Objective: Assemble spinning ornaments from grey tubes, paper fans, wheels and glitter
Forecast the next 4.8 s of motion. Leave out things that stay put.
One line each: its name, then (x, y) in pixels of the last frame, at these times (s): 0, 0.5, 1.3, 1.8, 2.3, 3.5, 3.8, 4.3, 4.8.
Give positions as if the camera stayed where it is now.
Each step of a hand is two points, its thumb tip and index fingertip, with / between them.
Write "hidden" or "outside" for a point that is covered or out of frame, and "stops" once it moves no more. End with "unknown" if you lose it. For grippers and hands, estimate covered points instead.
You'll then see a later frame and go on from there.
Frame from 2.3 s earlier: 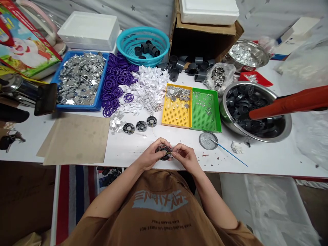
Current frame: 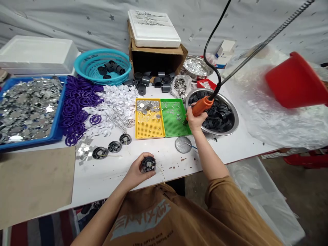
orange electric screwdriver: (200, 107) (216, 116) (190, 138) (195, 142) (189, 141) (225, 130) (226, 135) (244, 124) (231, 118)
black round wheel assembly: (148, 164) (150, 157) (150, 159) (150, 158) (151, 158) (124, 173) (114, 169) stops
black round wheel assembly: (125, 139) (125, 139) (125, 139) (125, 139) (125, 139) (125, 139) (125, 139) (131, 143) (150, 157)
left hand: (155, 171)/(153, 157) (158, 157)/(158, 157) (156, 159)/(156, 157) (160, 167)/(155, 154) (157, 164)/(153, 154) (125, 178)/(124, 172) (127, 158)/(115, 151) (127, 146)/(133, 137) (152, 162)/(154, 150)
right hand: (186, 107)/(190, 106) (197, 113)/(198, 111) (167, 140)/(170, 133) (169, 143)/(174, 135) (165, 144)/(170, 135) (202, 132)/(203, 125) (197, 137)/(202, 129) (217, 121)/(219, 118) (209, 118)/(217, 111)

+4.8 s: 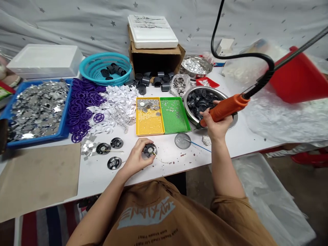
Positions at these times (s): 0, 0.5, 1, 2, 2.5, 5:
orange electric screwdriver: (224, 109) (238, 102) (233, 101) (223, 98) stops
left hand: (151, 155)/(153, 144) (152, 161)/(151, 150) (153, 158)/(148, 147) (157, 161)/(152, 147) (158, 161)/(151, 149) unknown
right hand: (204, 111)/(211, 104) (214, 103)/(222, 96) unknown

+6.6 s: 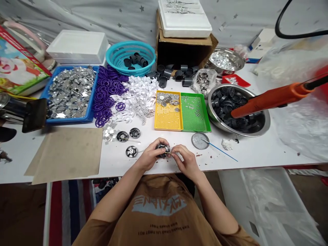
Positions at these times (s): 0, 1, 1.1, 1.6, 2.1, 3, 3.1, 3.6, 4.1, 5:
orange electric screwdriver: (268, 100) (268, 100) (268, 100) (268, 100) (268, 100) (233, 98) (230, 98) (226, 101) (242, 101) (226, 102)
black round wheel assembly: (163, 150) (163, 152) (163, 152) (162, 151) (159, 149) (170, 154) (170, 155) (170, 156) (168, 154) (165, 157)
left hand: (168, 149)/(168, 145) (166, 152)/(169, 146) (166, 151)/(169, 146) (168, 152)/(167, 146) (165, 152)/(164, 144) (176, 164)/(173, 151) (175, 164)/(174, 152) (175, 165)/(174, 152) (175, 162)/(175, 151) (175, 162)/(173, 157)
right hand: (173, 154)/(171, 155) (175, 153)/(174, 155) (175, 152)/(174, 154) (174, 152)/(173, 154) (237, 127)/(267, 119) (217, 95)/(220, 95) (215, 96)/(217, 96) (211, 99)/(215, 99) (224, 97)/(226, 97) (211, 100)/(215, 100)

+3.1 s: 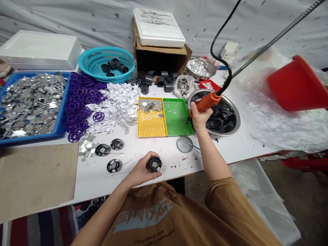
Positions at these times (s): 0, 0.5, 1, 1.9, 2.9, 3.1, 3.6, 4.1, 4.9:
orange electric screwdriver: (205, 104) (202, 107) (214, 107) (202, 107) (210, 109) (205, 109) (203, 108) (203, 108) (194, 140)
black round wheel assembly: (154, 165) (154, 165) (152, 164) (150, 167) (151, 165) (150, 166) (150, 166) (150, 166) (150, 158)
left hand: (160, 173)/(158, 160) (160, 174)/(158, 161) (160, 172)/(159, 159) (160, 172)/(158, 166) (161, 166)/(159, 166) (160, 167)/(158, 167) (160, 167)/(158, 167) (160, 168)/(158, 168) (159, 157)/(159, 152)
right hand: (192, 103)/(194, 102) (189, 105)/(193, 104) (199, 103)/(201, 104) (189, 106)/(194, 106) (196, 106)/(200, 105) (191, 107)/(195, 106) (190, 107)/(194, 106) (190, 107)/(194, 105) (175, 139)/(178, 133)

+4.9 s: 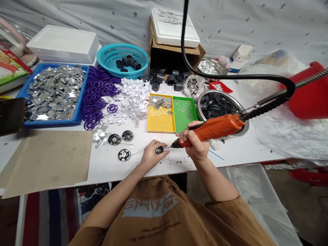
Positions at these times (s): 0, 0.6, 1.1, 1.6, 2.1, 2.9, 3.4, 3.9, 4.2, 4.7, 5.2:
orange electric screwdriver: (211, 129) (211, 136) (208, 141) (210, 141) (210, 140) (208, 142) (279, 128) (252, 114) (238, 111) stops
black round wheel assembly: (159, 150) (158, 153) (159, 153) (159, 152) (159, 154) (159, 156) (159, 153) (162, 154) (156, 155) (160, 156) (151, 157)
left hand: (167, 151)/(168, 146) (166, 153)/(166, 151) (165, 152)/(166, 152) (167, 158)/(166, 147) (165, 158)/(163, 146) (162, 157)/(162, 149) (165, 162)/(163, 146) (163, 156)/(165, 147) (160, 155)/(160, 148) (161, 157)/(162, 145) (151, 167)/(154, 147)
right hand: (189, 131)/(191, 126) (187, 137)/(189, 131) (183, 143)/(186, 136) (184, 145)/(186, 136) (189, 142)/(188, 135) (183, 143)/(185, 141) (247, 120)/(253, 114) (232, 114)/(242, 111) (216, 118)/(223, 112) (161, 168)/(160, 150) (153, 164)/(153, 148)

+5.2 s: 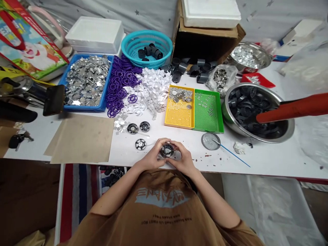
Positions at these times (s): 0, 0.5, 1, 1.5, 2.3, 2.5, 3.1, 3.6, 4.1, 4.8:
black round wheel assembly: (140, 144) (140, 144) (140, 144) (141, 146) (153, 143) stops
black round wheel assembly: (167, 150) (165, 147) (166, 145) (165, 144) (165, 144) (165, 144) (166, 143) (168, 144) (169, 144) (172, 142)
small white paper fan: hidden hidden hidden hidden (140, 111) (158, 134) hidden hidden hidden hidden
left hand: (167, 160)/(171, 141) (167, 150)/(166, 141) (167, 149)/(171, 138) (142, 149)/(145, 138) (143, 114)/(143, 115) (157, 132)/(157, 135) (167, 150)/(168, 138) (166, 146)/(172, 133) (169, 146)/(173, 132) (146, 120)/(146, 122)
right hand: (168, 157)/(170, 142) (170, 152)/(170, 146) (171, 152)/(169, 149) (180, 136)/(179, 133) (166, 134)/(164, 130) (162, 139)/(161, 131) (176, 149)/(174, 144) (169, 145)/(168, 143) (169, 145)/(168, 143) (170, 138)/(165, 133)

